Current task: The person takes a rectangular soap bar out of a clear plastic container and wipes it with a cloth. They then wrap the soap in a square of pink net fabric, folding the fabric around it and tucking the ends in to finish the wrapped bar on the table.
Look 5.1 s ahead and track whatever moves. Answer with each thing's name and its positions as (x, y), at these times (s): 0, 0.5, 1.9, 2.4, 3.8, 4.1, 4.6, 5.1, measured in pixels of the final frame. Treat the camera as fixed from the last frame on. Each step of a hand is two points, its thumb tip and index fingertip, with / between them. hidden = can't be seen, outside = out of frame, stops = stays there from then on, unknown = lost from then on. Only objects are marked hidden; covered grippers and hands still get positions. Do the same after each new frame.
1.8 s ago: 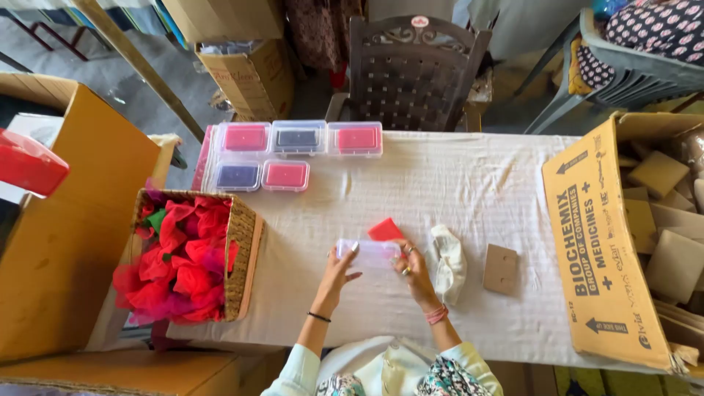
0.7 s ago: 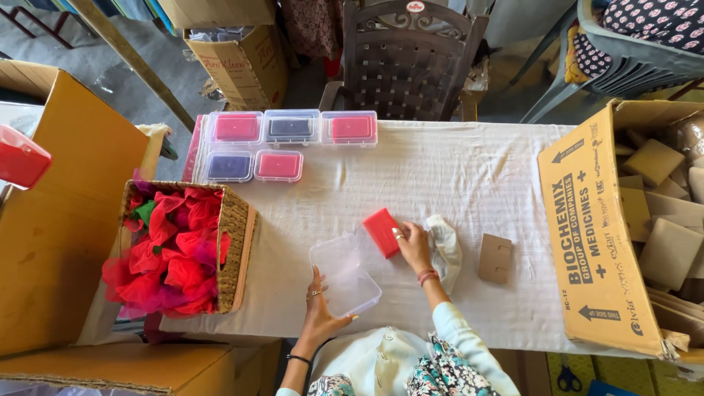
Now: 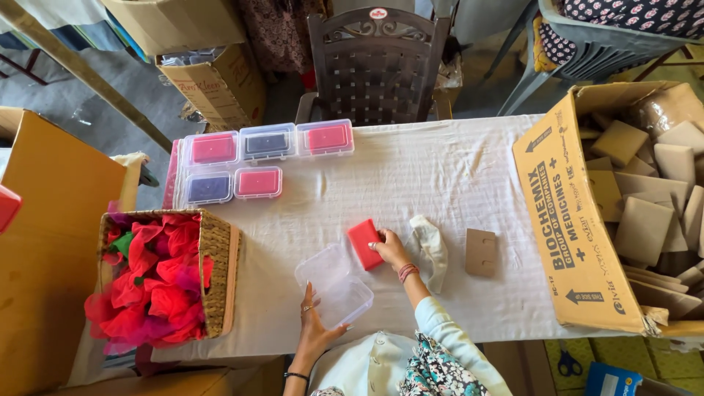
small clear hinged plastic container: (338, 289) (352, 263) (327, 263) (337, 260) (304, 193) (291, 162) (299, 127) (299, 127)
red rectangular bar: (366, 244) (387, 235) (361, 272) (359, 270) (317, 209) (298, 174) (299, 127) (299, 127)
left hand: (349, 327)/(307, 283) (357, 301)/(325, 254) (359, 292)/(332, 260) (354, 291)/(338, 260) (322, 238)/(331, 220) (304, 215)/(313, 194) (256, 179)/(224, 173) (254, 182)/(223, 185)
right hand: (370, 243)/(371, 237) (393, 238)/(395, 225) (369, 239)/(386, 219) (377, 275)/(374, 269) (385, 278)/(386, 257) (383, 276)/(384, 256) stops

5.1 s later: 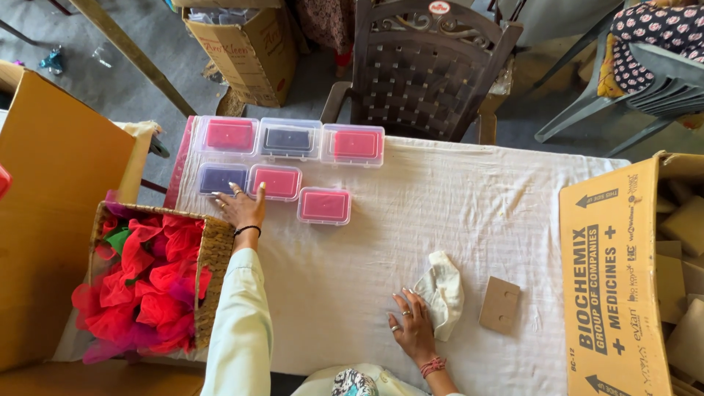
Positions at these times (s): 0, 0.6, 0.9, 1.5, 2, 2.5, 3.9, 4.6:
small clear hinged plastic container: (324, 206) (324, 206) (324, 206) (366, 234) (366, 229) (356, 247) (207, 173) (206, 178)
red rectangular bar: (324, 206) (324, 206) (324, 206) (366, 234) (366, 229) (356, 247) (207, 173) (206, 178)
small clear container with blue bar: (222, 179) (259, 192) (274, 208) (288, 223) stops
small clear container with pink bar: (275, 183) (310, 184) (329, 190) stops
left hand: (264, 185)/(229, 182) (311, 217)/(271, 194) (326, 237)/(288, 210) (387, 265)/(371, 212) (387, 246)/(359, 198) (381, 263)/(349, 217) (257, 170)/(224, 162) (326, 235)/(290, 222)

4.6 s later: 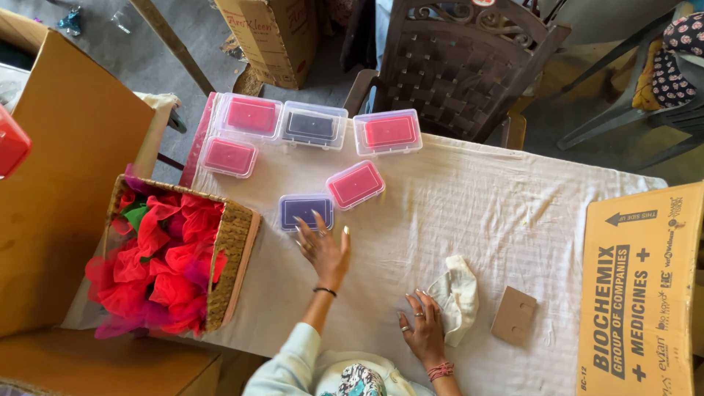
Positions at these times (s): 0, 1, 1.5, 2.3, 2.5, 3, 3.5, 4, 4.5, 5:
small clear container with blue bar: (306, 212) (283, 169) stops
small clear container with pink bar: (355, 184) (355, 184) (352, 185) (336, 177) stops
large clear container with pink bar: (387, 131) (387, 131) (387, 131) (387, 131) (387, 131) (387, 131) (394, 135) (390, 139) (401, 160) (401, 160)
left hand: (344, 228)/(311, 211) (332, 196)/(311, 175) (367, 224)/(353, 194) (345, 216)/(333, 185) (346, 216)/(334, 186) (393, 198)/(384, 160) (402, 185)/(393, 146) (391, 185)/(384, 148) (388, 270)/(379, 236) (348, 330)/(334, 301)
right hand: (401, 314)/(409, 295) (400, 317)/(409, 298) (401, 318)/(409, 299) (401, 317)/(409, 299) (400, 317)/(409, 299) (401, 320)/(408, 299) (404, 317)/(412, 299) (405, 319)/(413, 300) (410, 326)/(418, 306) (413, 333)/(421, 315)

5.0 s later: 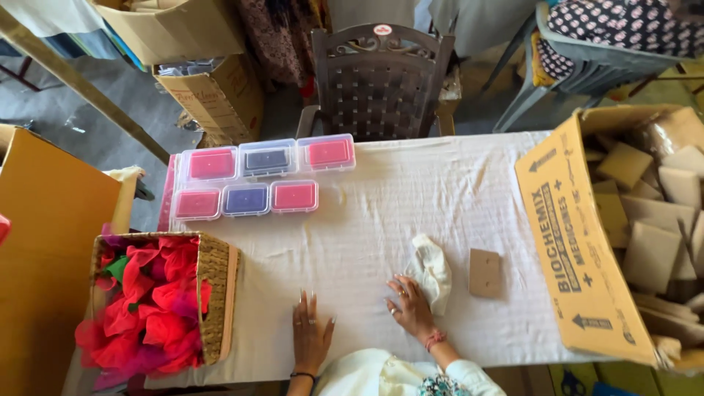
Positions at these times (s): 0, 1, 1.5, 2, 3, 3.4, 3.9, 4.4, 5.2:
white wiping cloth: (430, 272) (430, 272) (430, 272) (413, 254) (377, 260) (348, 260) (356, 269) (360, 269) (394, 267)
tan rectangular bar: (651, 256) (631, 214) (477, 255) (472, 256) (389, 266) (366, 273) (359, 295) (362, 289) (343, 288)
left hand: (331, 318)/(310, 296) (325, 313)/(304, 291) (323, 316)/(302, 295) (326, 314)/(306, 294) (366, 289)/(357, 266) (342, 279)/(365, 266) (346, 289)/(365, 277) (350, 281)/(366, 272) (329, 288)/(346, 283)
right hand: (388, 301)/(390, 283) (609, 226)/(650, 213) (465, 264)/(492, 246) (413, 271)/(425, 256) (397, 270)/(392, 260) (343, 298)/(344, 269) (361, 280)/(357, 253) (372, 277)/(373, 255) (401, 272)/(399, 258)

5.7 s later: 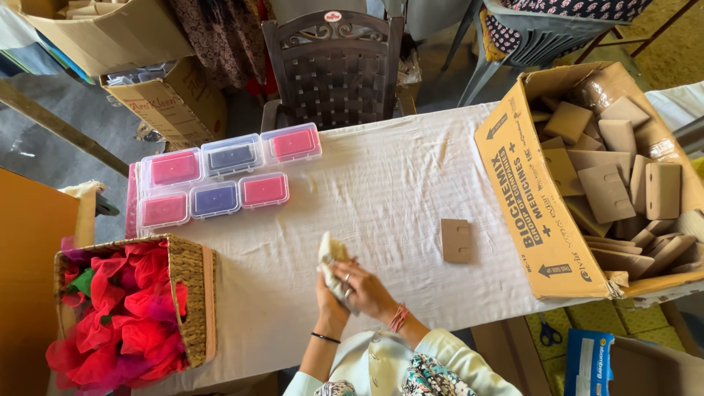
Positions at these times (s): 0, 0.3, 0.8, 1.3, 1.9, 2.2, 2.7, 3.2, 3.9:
white wiping cloth: (333, 262) (355, 259) (340, 261) (323, 252) (334, 250) (372, 262) (334, 253) (346, 244) (353, 241)
tan rectangular bar: (334, 280) (345, 269) (331, 266) (337, 278) (350, 278) (355, 276) (354, 250) (344, 268) (353, 268)
left hand: (322, 269)/(342, 257) (331, 270)/(349, 258) (322, 265)/(342, 254) (321, 267)/(337, 254) (332, 273)/(347, 264) (334, 266)/(361, 268) (318, 262)/(340, 249) (326, 260)/(339, 250) (336, 264)/(350, 257)
right hand: (337, 284)/(329, 267) (360, 261)/(353, 244) (353, 271)/(348, 258) (344, 277)/(335, 260) (355, 262)/(344, 243) (373, 253)/(368, 248) (346, 268)/(338, 256) (361, 264)/(349, 251) (365, 249)/(360, 237)

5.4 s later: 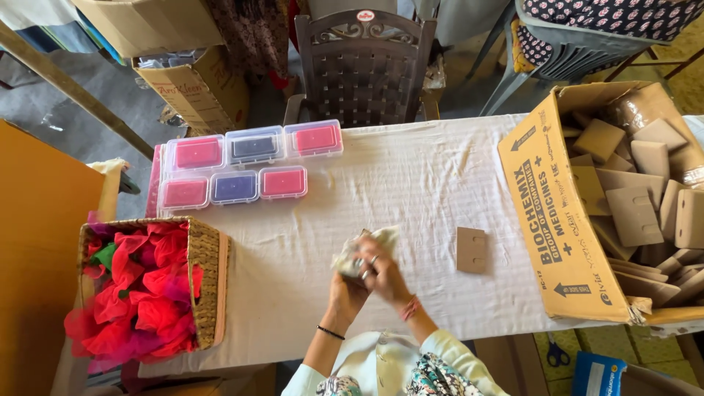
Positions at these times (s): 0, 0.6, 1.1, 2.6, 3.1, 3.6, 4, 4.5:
white wiping cloth: (363, 251) (365, 251) (366, 244) (363, 250) (379, 250) (363, 240) stops
tan rectangular bar: (356, 270) (354, 251) (355, 271) (348, 255) (362, 256) (366, 279) hidden hidden
left hand: (342, 261)/(358, 253) (339, 259)/(354, 250) (344, 263)/(360, 256) (336, 258)/(353, 251) (354, 265)/(352, 250) (357, 263)/(361, 251) (353, 265)/(363, 258) (344, 256)/(364, 247)
right hand: (366, 263)/(353, 255) (373, 276)/(361, 265) (366, 270)/(352, 257) (369, 270)/(357, 245) (381, 256)/(379, 239) (366, 252)/(364, 230) (363, 255)/(357, 236) (357, 258)/(358, 235)

